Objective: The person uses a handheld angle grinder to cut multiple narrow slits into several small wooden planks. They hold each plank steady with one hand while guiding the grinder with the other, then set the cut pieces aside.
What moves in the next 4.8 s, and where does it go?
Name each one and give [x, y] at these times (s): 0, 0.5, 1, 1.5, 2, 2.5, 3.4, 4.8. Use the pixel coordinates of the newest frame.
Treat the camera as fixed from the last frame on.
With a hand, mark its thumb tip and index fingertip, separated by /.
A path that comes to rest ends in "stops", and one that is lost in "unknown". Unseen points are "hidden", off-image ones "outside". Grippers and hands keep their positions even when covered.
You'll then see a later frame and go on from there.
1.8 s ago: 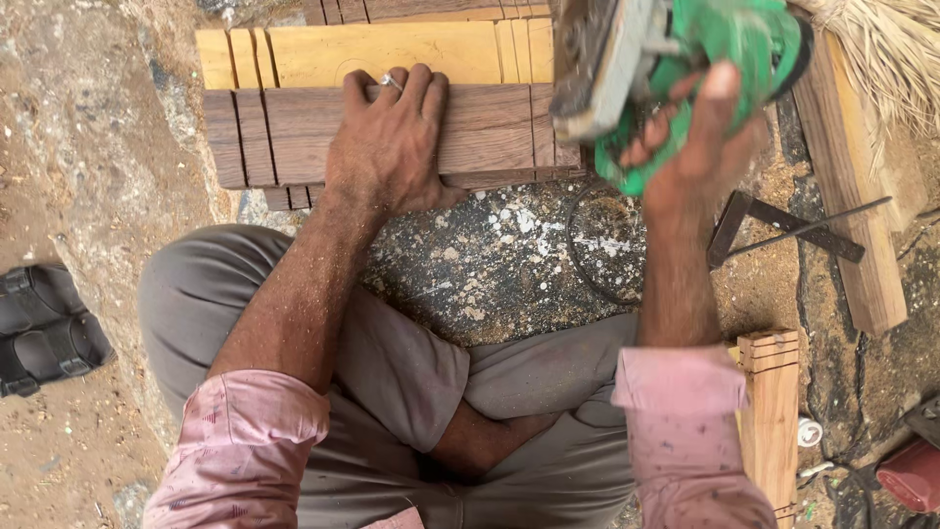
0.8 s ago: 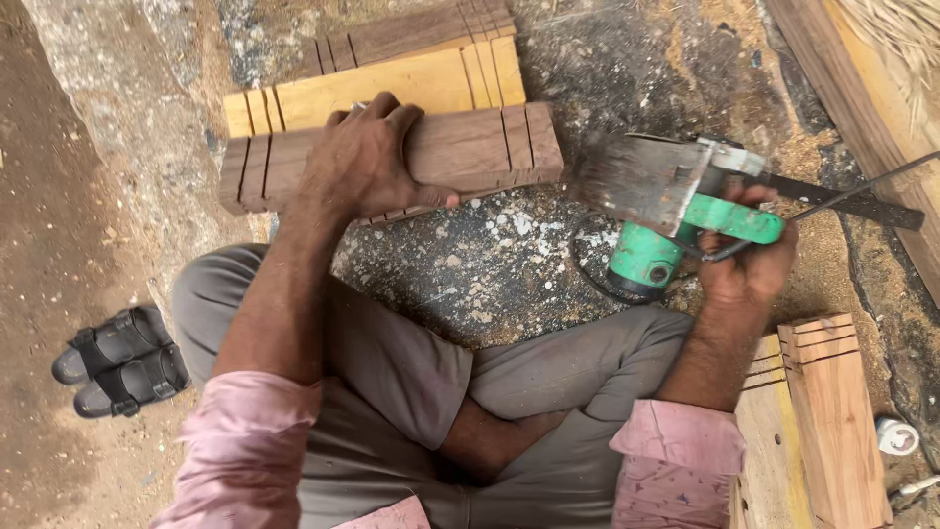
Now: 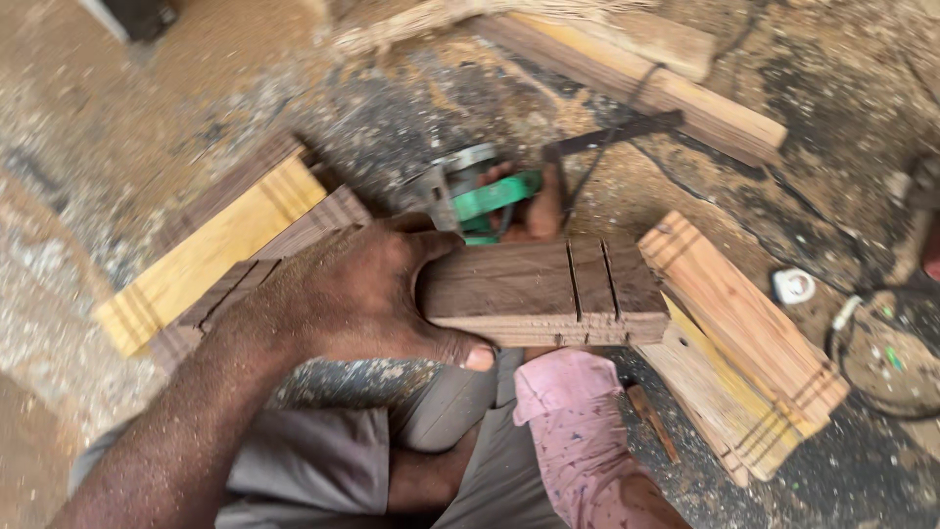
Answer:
green handheld power cutter: [477, 195] [458, 219] [482, 235] [493, 222] [486, 208] [487, 205] [420, 181] [400, 213]
long dark brown plank: [433, 294] [683, 392] [812, 379] [481, 317] stops
short dark brown plank: [220, 198] [220, 198] [220, 198] [220, 198] [226, 195] [169, 144] [276, 260] [293, 264]
left hand: [475, 373]/[451, 249] [716, 480]/[723, 343] [797, 406]/[834, 382] [743, 358]/[785, 316] [187, 222]/[142, 231] [131, 151]/[90, 141] [312, 306]/[231, 244] [318, 300]/[242, 240]
right hand: [557, 162]/[508, 169] [536, 190]/[486, 198] [556, 197]/[502, 205] [558, 166]/[517, 181] [557, 144]/[522, 155] [561, 141]/[520, 152] [444, 199]/[431, 184] [454, 239]/[448, 259]

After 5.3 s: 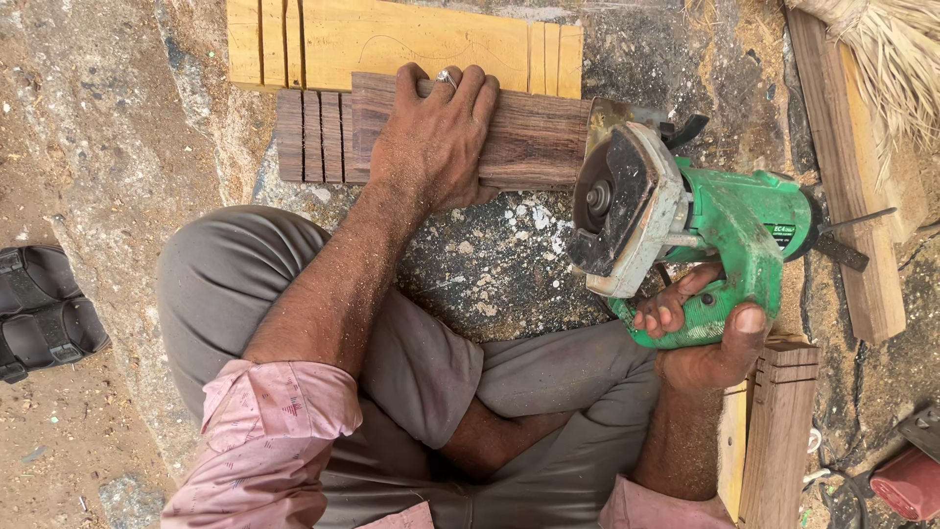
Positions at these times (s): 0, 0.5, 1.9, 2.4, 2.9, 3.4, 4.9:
green handheld power cutter: [690, 223] [693, 218] [698, 168] [696, 184] [698, 170] [702, 144] [712, 216]
right hand: [758, 317]/[690, 294] [768, 312]/[696, 295] [784, 249]/[708, 244] [787, 261]/[708, 255] [791, 252]/[710, 246] [801, 220]/[718, 222] [787, 300]/[719, 275]

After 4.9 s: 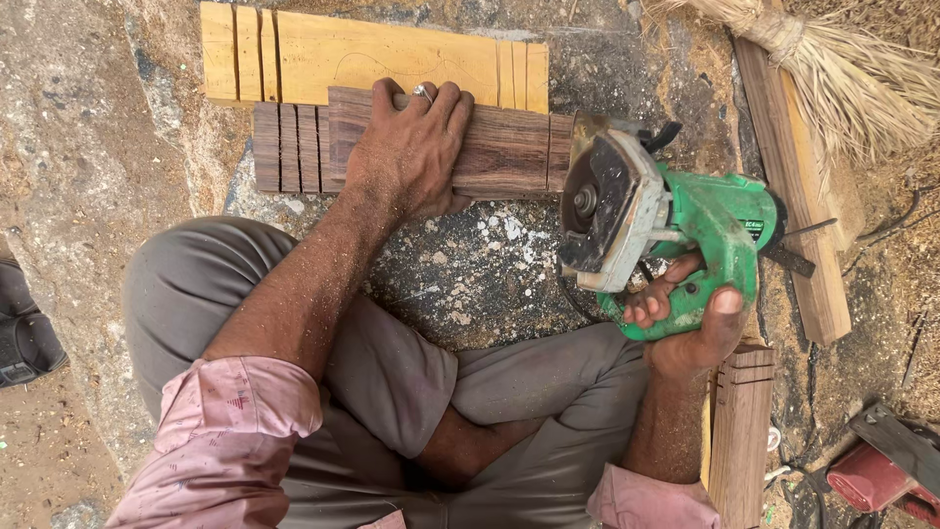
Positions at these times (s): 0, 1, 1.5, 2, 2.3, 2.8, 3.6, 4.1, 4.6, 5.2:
green handheld power cutter: [668, 223] [680, 189] [665, 254] [675, 266] [779, 275] [638, 280] [633, 252] [631, 242] [633, 228] [634, 203]
short dark brown plank: [463, 147] [459, 151] [480, 183] [465, 189] [450, 162] [450, 161] [446, 157] [446, 155] stops
left hand: [465, 208]/[455, 97] [483, 211]/[456, 101] [496, 191]/[451, 96] [418, 205]/[511, 176] [460, 213]/[455, 127] [468, 219]/[470, 113] [461, 211]/[467, 113] stops
right hand: [736, 298]/[676, 278] [845, 182]/[780, 155] [778, 278]/[767, 269] [799, 298]/[773, 284] [938, 379]/[804, 320] [721, 368]/[639, 335] [717, 343]/[640, 322] [716, 333]/[642, 313] [717, 313]/[641, 299] [726, 280]/[645, 270]

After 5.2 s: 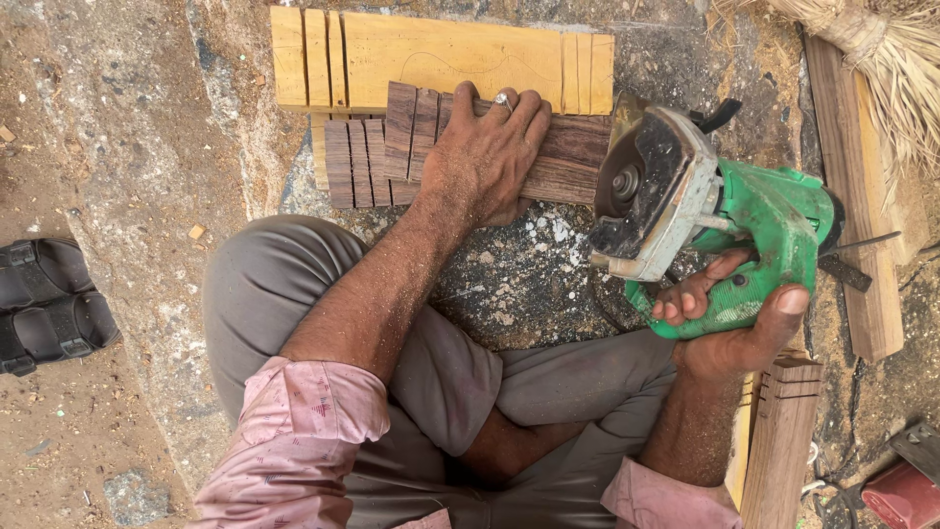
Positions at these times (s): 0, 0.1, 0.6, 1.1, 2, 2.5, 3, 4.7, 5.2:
green handheld power cutter: [712, 216] [714, 212] [714, 218] [716, 195] [735, 115] [730, 272] [740, 217] [697, 313] [662, 283]
short dark brown plank: [514, 148] [513, 148] [515, 149] [514, 151] [517, 151] [514, 154] [514, 151] [598, 232] outside
left hand: [520, 208]/[536, 105] [520, 207]/[537, 105] [519, 208]/[537, 108] [522, 207]/[536, 109] [524, 210]/[538, 111] [512, 205]/[538, 111] [517, 207]/[541, 108] [561, 289]/[580, 271] outside/[688, 504]
right hand: [812, 306]/[717, 286] [815, 299]/[718, 282] [815, 307]/[718, 290] [816, 285]/[723, 271] [845, 167]/[740, 167] [827, 374]/[731, 333] [823, 303]/[738, 277] [737, 325]/[749, 319] [731, 293]/[712, 285]

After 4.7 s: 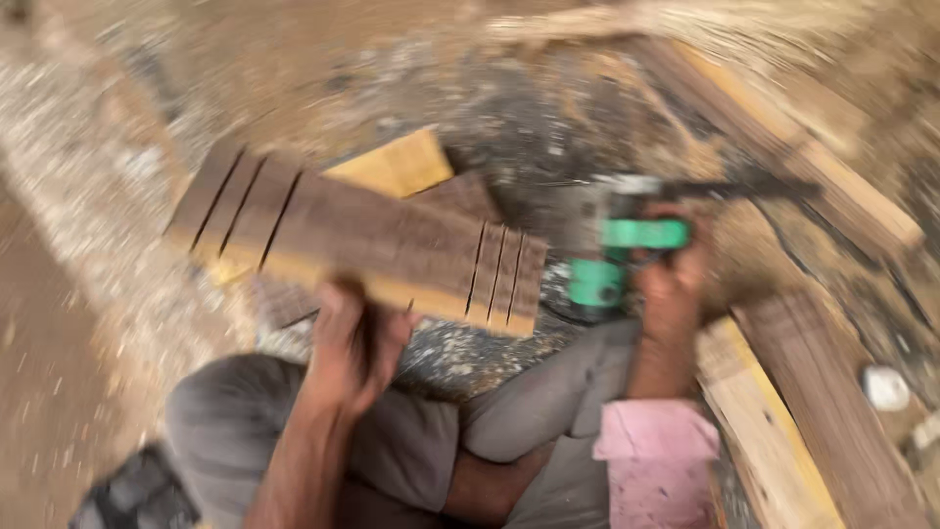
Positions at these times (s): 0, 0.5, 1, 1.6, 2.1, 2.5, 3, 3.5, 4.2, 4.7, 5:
green handheld power cutter: [614, 238] [555, 234] [581, 231] [582, 209] [584, 206] [579, 211] [668, 163] [567, 210] [554, 206] [557, 197] [558, 194]
short dark brown plank: [357, 240] [800, 446] [737, 446] [759, 371] stops
yellow wooden plank: [374, 169] [374, 169] [374, 169] [374, 169] [324, 190] [352, 214] [391, 233] [397, 229] [407, 229] [414, 226] [418, 226]
left hand: [337, 293]/[388, 271] [785, 459]/[751, 425] [750, 471]/[679, 432] [702, 417]/[705, 390] [301, 221]/[250, 196] [285, 247]/[294, 191] [403, 268]/[346, 193] stops
right hand: [656, 225]/[659, 212] [637, 201]/[609, 207] [655, 205]/[625, 210] [669, 169]/[644, 184] [679, 169]/[663, 175] [673, 171]/[659, 180] [787, 167]/[682, 181] [652, 230]/[602, 242] [646, 251]/[597, 260] [653, 240]/[605, 253] [652, 237]/[607, 251]

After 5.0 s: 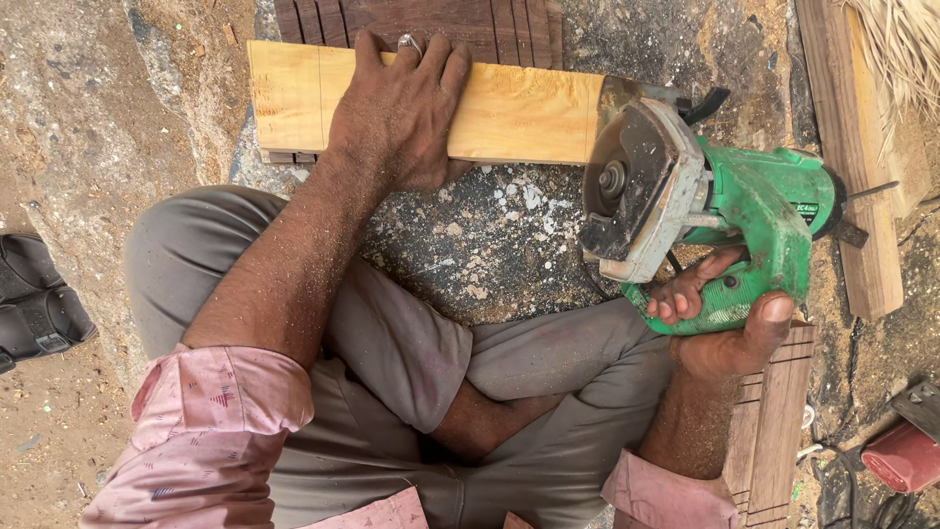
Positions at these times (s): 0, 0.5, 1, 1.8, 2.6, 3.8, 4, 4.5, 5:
green handheld power cutter: [705, 203] [705, 207] [703, 198] [704, 185] [710, 151] [710, 147] [713, 136] [714, 87] [753, 179]
right hand: [795, 311]/[711, 285] [796, 318]/[713, 290] [794, 305]/[711, 283] [798, 291]/[712, 273] [812, 247]/[719, 235] [803, 239]/[717, 227] [809, 225]/[720, 216] [815, 160]/[721, 161] [894, 276]/[764, 226]

